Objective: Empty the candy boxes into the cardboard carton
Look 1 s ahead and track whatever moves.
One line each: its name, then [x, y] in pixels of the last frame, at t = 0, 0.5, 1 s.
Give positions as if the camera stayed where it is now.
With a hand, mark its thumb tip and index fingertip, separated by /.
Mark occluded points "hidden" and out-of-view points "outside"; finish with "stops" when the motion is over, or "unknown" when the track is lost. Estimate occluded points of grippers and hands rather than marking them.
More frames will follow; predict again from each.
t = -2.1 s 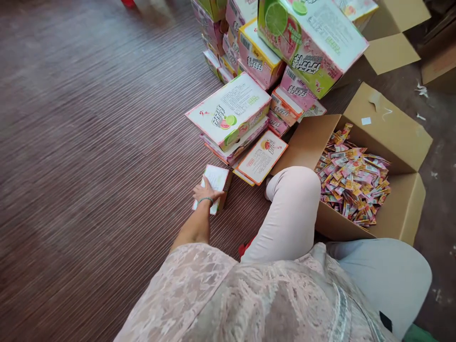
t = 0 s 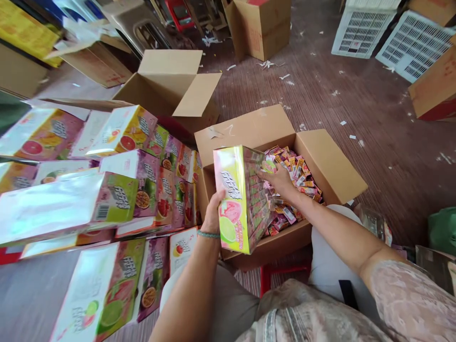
green and pink guava-lime candy box: [244, 198] [244, 204] [239, 211]
right hand: [252, 171]/[267, 170] [247, 177]/[260, 176] [252, 190]/[262, 183]

